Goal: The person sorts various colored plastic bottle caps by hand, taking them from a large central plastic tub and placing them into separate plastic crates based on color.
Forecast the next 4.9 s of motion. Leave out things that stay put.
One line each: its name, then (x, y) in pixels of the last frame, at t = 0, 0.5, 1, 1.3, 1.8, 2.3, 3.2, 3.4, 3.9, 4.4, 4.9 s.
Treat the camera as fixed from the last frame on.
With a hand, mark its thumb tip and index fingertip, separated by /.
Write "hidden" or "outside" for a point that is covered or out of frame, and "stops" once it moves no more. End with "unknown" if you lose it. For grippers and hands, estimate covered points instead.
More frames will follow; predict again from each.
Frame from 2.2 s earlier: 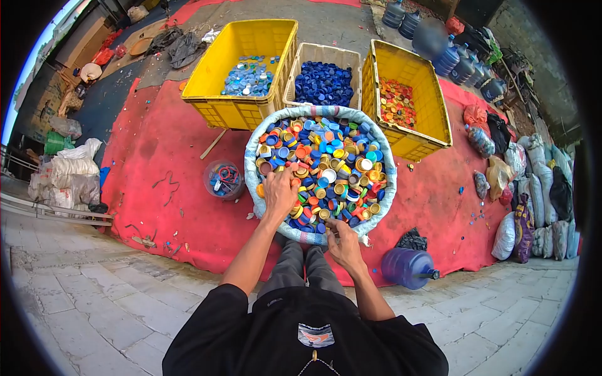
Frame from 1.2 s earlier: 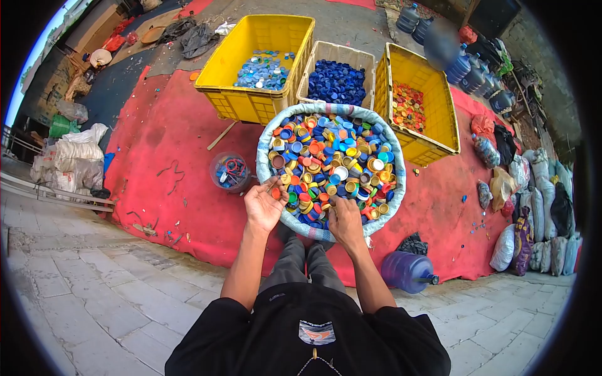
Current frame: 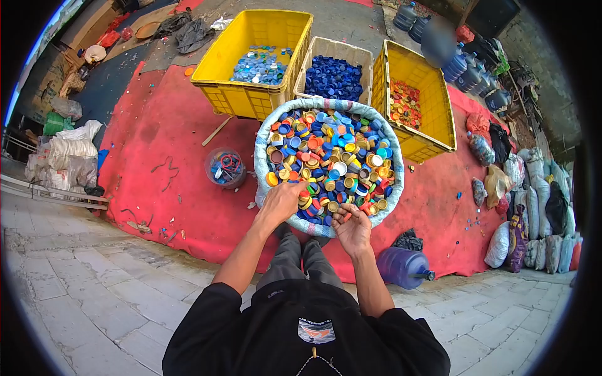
orange bottle caps: hidden (297, 186) (263, 215) (270, 213) (338, 195) (421, 114) hidden hidden hidden hidden hidden
orange bottle caps: (346, 216) hidden hidden hidden (376, 199) (438, 131) hidden hidden hidden hidden hidden
white bottle cap: (339, 168) (339, 168) (339, 168) (339, 168) (339, 168) (339, 168) (339, 168) (339, 168) (339, 168) (359, 179) (378, 190)
left hand: (296, 194)/(305, 184) (298, 190)/(300, 181) (258, 202)/(262, 201) (266, 201)/(271, 199) (338, 196)/(344, 182) (418, 111)/(417, 113) (278, 191)/(278, 190) (274, 196)/(275, 194) (284, 201)/(284, 198) (288, 203)/(288, 201) (344, 178)/(339, 170)
right hand: (354, 209)/(347, 205) (335, 202)/(334, 200) (304, 183)/(308, 174) (302, 180)/(306, 169) (383, 198)/(376, 182) (438, 137)/(438, 133) (364, 195)/(367, 185) (356, 188)/(358, 176) (350, 170)/(351, 158) (344, 166)/(346, 155) (384, 189)/(387, 184)

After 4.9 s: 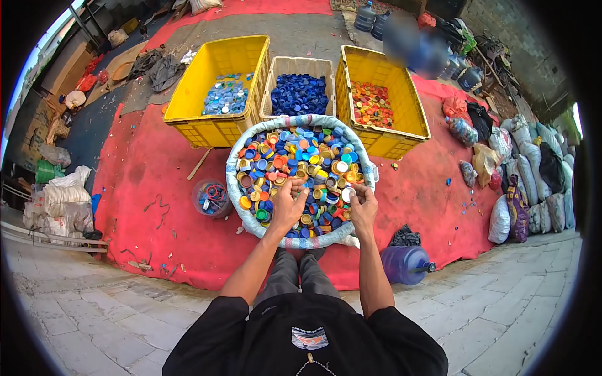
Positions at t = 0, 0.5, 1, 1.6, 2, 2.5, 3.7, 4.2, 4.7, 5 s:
dark blue bottle caps: hidden hidden hidden hidden (301, 183) (259, 220) (289, 224) (267, 233) (280, 233) (269, 210)
dark blue bottle caps: hidden hidden hidden hidden hidden hidden (333, 237) (317, 236) (299, 234) hidden
left hand: (307, 190)/(302, 183) (302, 189)/(301, 176) (304, 194)/(302, 175) (302, 193)/(303, 176) (306, 188)/(302, 173) (256, 206)/(258, 209) (294, 227)/(281, 213) (260, 215)/(272, 216) (282, 213)/(289, 209) (286, 205)/(284, 197)
right hand: (352, 193)/(354, 187) (349, 206)/(352, 198) (347, 207)/(349, 200) (343, 210)/(345, 203) (339, 212)/(341, 202) (305, 210)/(316, 193) (340, 221)/(332, 216) (314, 218)/(313, 208) (292, 219)/(298, 214) (293, 216)/(301, 206)

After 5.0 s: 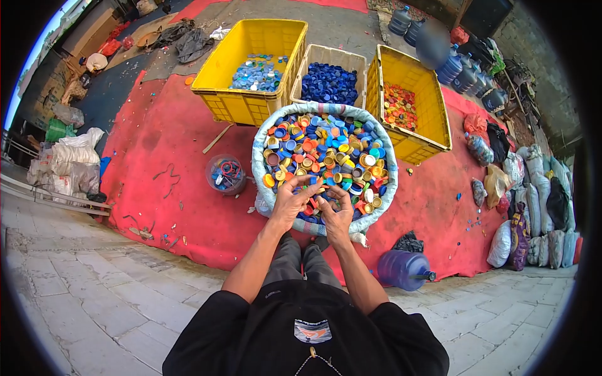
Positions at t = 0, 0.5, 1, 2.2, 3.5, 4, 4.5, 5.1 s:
dark blue bottle caps: (298, 190) (282, 193) (289, 206) (328, 100) hidden hidden hidden hidden
left hand: (317, 187)/(314, 179) (283, 173)/(287, 173) (292, 190)/(299, 187) (313, 90)/(322, 92) unknown
right hand: (320, 199)/(328, 191) (330, 204)/(334, 196) (298, 201)/(303, 176) (348, 114)/(348, 107) unknown

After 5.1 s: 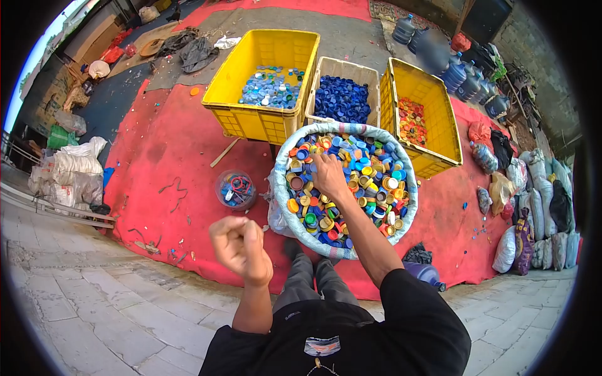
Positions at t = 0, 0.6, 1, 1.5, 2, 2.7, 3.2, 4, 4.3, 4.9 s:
pale blue bottle cap: hidden (367, 228) (379, 238) hidden hidden (392, 218) (395, 221) hidden hidden hidden
pale blue bottle cap: hidden hidden (299, 172) (323, 214) (324, 227) hidden hidden hidden hidden (353, 222)
left hand: (245, 224)/(239, 217) (304, 170)/(287, 163) (308, 173)/(289, 162) (318, 201)/(325, 200) (328, 214)/(328, 212) (367, 212)/(370, 205) (365, 212)/(367, 203) (376, 220)/(370, 203) (377, 217)/(370, 205) (371, 226)/(362, 220)
right hand: (316, 171)/(314, 155) (379, 221)/(370, 220) (390, 229)/(380, 229) (400, 198)/(403, 181) (396, 192)/(394, 178) (388, 225)/(396, 210) (389, 228)/(398, 216) (385, 224)/(388, 214) (385, 224)/(389, 215) (372, 227)/(383, 207)

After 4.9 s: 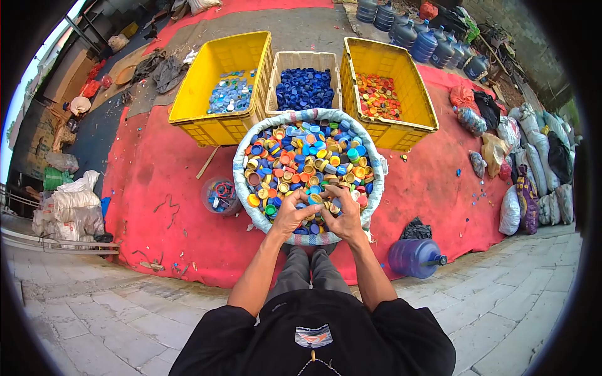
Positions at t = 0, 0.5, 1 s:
pale blue bottle cap: (301, 206) (296, 209) (285, 208)
turquoise bottle cap: (314, 198) (311, 201) (287, 196)
left hand: (320, 207)/(311, 203) (314, 207)/(313, 196) (281, 192)/(289, 186)
right hand: (323, 208)/(327, 186) (313, 213)/(320, 194) (330, 192)/(338, 179)

